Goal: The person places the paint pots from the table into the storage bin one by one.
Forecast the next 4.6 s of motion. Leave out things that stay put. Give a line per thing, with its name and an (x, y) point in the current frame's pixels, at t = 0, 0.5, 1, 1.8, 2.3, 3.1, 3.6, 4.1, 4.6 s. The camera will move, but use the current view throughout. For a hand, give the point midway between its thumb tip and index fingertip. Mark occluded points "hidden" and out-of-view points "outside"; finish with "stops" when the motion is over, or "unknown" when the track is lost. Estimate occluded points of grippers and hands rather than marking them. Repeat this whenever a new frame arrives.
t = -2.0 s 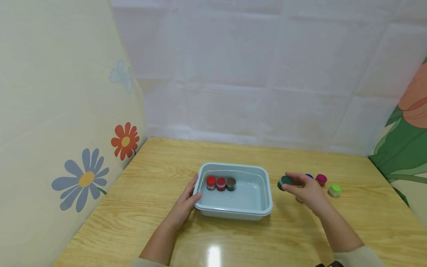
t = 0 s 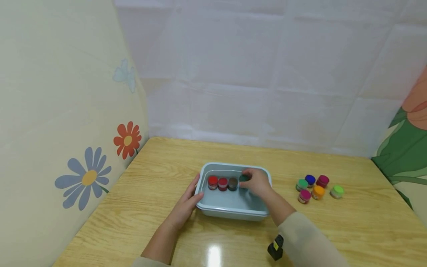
right hand: (226, 177) (226, 180) (226, 181) (227, 176) (230, 171) (262, 169) (282, 178) (290, 188) (289, 190)

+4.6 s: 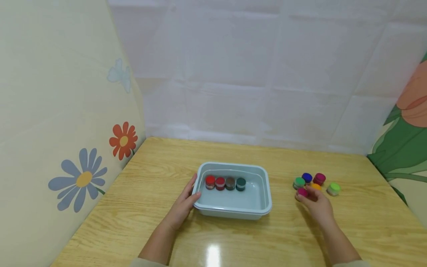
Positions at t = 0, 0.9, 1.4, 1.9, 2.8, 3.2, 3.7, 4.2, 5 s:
magenta paint pot: (302, 194) (301, 194) (299, 192) (295, 183) (271, 174) (255, 174) (234, 179) (219, 184) (209, 191)
right hand: (286, 189) (286, 190) (284, 186) (278, 178) (255, 170) (239, 170) (218, 176) (203, 183) (194, 189)

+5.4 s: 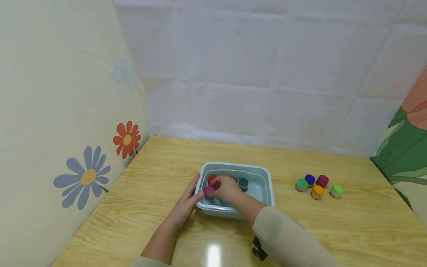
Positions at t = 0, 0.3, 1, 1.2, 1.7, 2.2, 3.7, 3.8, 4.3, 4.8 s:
right hand: (196, 189) (197, 188) (201, 185) (206, 182) (225, 174) (253, 168) (303, 184) stops

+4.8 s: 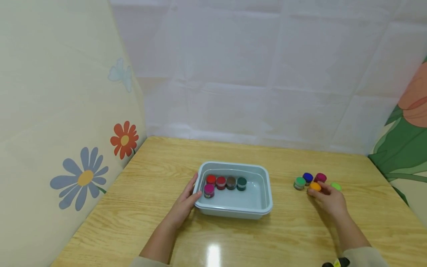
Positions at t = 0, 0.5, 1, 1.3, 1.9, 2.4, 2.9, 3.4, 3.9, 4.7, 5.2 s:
orange paint pot: (314, 189) (310, 184) (298, 178) (291, 176) (274, 174) (258, 174) (245, 176) (231, 182) (224, 188) (220, 192) (220, 192)
right hand: (298, 183) (294, 179) (281, 173) (274, 172) (257, 170) (242, 170) (228, 173) (215, 180) (208, 186) (204, 190) (204, 190)

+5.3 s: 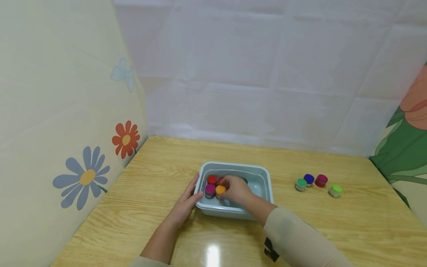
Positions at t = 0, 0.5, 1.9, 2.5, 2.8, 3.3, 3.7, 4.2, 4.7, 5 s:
right hand: (205, 190) (209, 186) (265, 172) (298, 173) (309, 172) (320, 179) (321, 182) (321, 184) (319, 183) (317, 179)

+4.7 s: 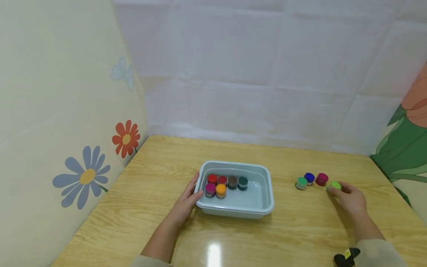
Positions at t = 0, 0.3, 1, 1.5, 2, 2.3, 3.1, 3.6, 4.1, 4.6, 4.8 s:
lime green paint pot: (334, 188) (332, 184) (303, 170) (271, 170) (252, 172) (243, 173) (234, 187) (233, 190) stops
right hand: (320, 182) (318, 178) (287, 165) (256, 166) (237, 169) (228, 170) (218, 185) (217, 188) (215, 189) (220, 181) (227, 175)

